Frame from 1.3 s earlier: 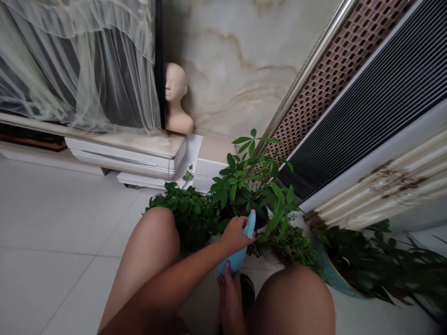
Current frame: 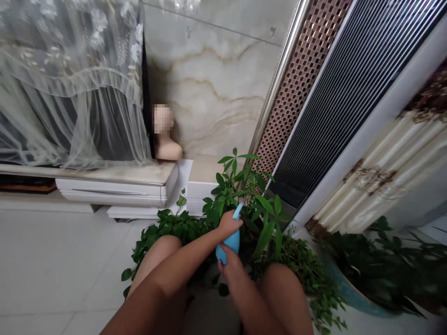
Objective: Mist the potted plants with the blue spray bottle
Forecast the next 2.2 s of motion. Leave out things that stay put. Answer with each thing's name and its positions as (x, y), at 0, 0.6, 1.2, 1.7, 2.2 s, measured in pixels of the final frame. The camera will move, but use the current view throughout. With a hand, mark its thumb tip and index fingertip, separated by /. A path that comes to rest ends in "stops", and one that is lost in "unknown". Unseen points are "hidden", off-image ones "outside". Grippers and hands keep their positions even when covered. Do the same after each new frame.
blue spray bottle: (231, 240) (228, 253) (227, 257) (229, 260) (231, 256)
left hand: (240, 222)/(242, 219) (241, 236)/(242, 233) (236, 232)/(238, 230) (240, 236)/(242, 235) (242, 233)/(241, 229)
right hand: (222, 241)/(226, 246) (218, 260)/(221, 261) (220, 270)/(224, 269) (219, 274)/(223, 273) (220, 266)/(224, 264)

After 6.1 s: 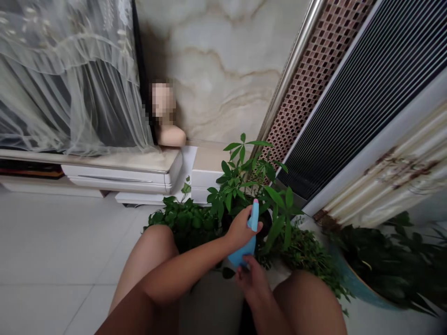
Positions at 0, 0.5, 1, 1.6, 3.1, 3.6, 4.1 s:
blue spray bottle: (245, 242) (238, 246) (224, 241) (222, 242) (223, 238) (227, 235) (224, 233)
left hand: (261, 224)/(258, 212) (253, 229)/(258, 220) (239, 223)/(242, 221) (236, 219)/(239, 218) (237, 218)/(239, 215) (241, 213)/(244, 213) (237, 206)/(239, 207)
right hand: (242, 256)/(246, 259) (231, 251)/(233, 253) (215, 255)/(217, 254) (213, 264)/(212, 245) (281, 197)/(286, 190) (282, 198)/(286, 193) (280, 214)/(278, 210)

